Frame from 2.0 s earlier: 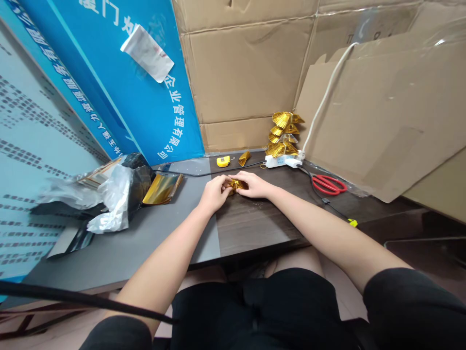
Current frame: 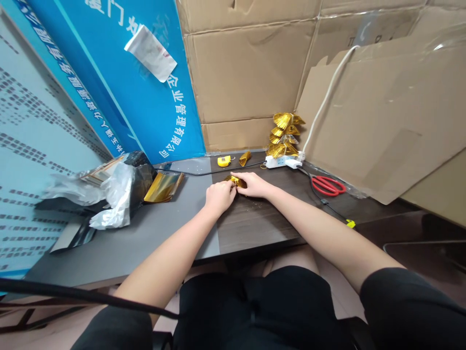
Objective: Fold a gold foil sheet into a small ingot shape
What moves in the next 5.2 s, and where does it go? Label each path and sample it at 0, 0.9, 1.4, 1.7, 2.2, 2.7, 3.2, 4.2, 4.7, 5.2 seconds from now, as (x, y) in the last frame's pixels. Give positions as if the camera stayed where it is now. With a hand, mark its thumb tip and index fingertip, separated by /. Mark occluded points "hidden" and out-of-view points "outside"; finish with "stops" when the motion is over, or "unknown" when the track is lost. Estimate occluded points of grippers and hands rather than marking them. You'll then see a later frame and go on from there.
left hand: (233, 188)/(233, 190) (231, 188)/(227, 190) (229, 186)/(222, 187) (228, 185)/(222, 186) (232, 186)/(225, 187) (234, 187)/(227, 188) (231, 191)/(225, 176) (233, 192)/(227, 179) (232, 192)/(227, 181) (232, 194)/(228, 184)
right hand: (237, 189)/(228, 174) (231, 191)/(225, 176) stops

